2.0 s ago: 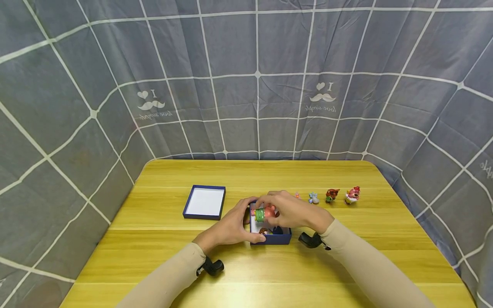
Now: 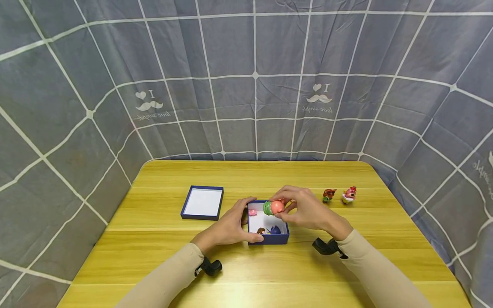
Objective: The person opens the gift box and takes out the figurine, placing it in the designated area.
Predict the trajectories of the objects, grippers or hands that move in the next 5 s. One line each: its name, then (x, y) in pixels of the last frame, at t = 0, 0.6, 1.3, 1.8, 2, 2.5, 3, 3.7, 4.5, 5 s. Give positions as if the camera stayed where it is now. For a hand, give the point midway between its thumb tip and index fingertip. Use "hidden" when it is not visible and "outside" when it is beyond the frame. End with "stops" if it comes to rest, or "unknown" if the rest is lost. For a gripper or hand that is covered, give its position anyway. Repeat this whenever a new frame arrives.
pink and green pig figurine: (274, 207) (281, 207) (293, 206) (298, 207) (300, 207) (301, 210) (300, 214) stops
right hand: (271, 210) (278, 208) (289, 206) (293, 206) (295, 207) (295, 209) (295, 212) (295, 216) (295, 207) (275, 212)

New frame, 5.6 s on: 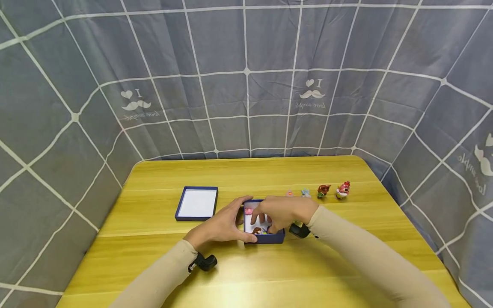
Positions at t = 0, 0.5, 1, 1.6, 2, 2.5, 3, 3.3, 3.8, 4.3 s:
blue and yellow figurine: (265, 229) (262, 229) (262, 226) (261, 222) (259, 217) (261, 216) (263, 215) (264, 212) (264, 209) (268, 207)
right hand: (259, 231) (259, 230) (258, 228) (258, 225) (252, 220) (253, 219) (252, 222) (253, 217) (255, 214) (259, 210)

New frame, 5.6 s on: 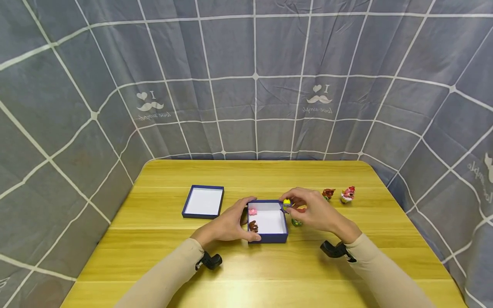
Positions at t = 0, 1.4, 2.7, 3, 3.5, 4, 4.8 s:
blue and yellow figurine: (288, 204) (314, 202) (316, 215) (316, 217) stops
right hand: (281, 206) (311, 203) (313, 216) (313, 218) (313, 221) (314, 220) (310, 212)

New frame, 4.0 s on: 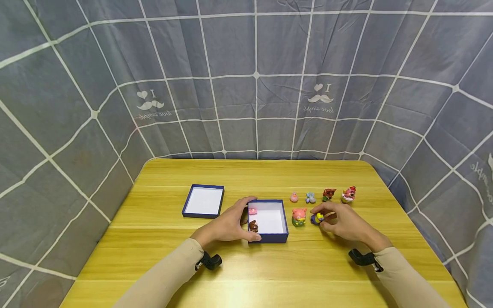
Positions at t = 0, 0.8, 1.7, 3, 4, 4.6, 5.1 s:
right hand: (315, 220) (311, 212) (270, 211) (250, 224) (251, 229) stops

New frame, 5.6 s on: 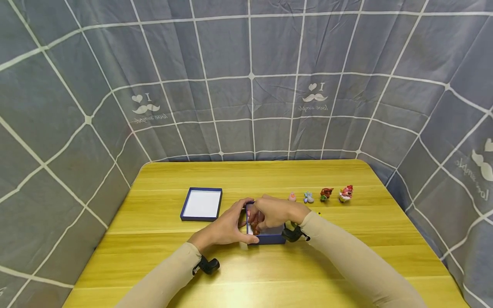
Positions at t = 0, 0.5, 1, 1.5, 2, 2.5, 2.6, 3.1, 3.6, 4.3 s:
brown figurine: (256, 223) (258, 222) (260, 219) (263, 216) (266, 214) (272, 212) (272, 211) (278, 207) (287, 204) (303, 202)
right hand: (252, 228) (253, 225) (255, 221) (257, 220) (257, 218) (259, 216) (260, 215) (265, 211) (272, 204) (282, 200)

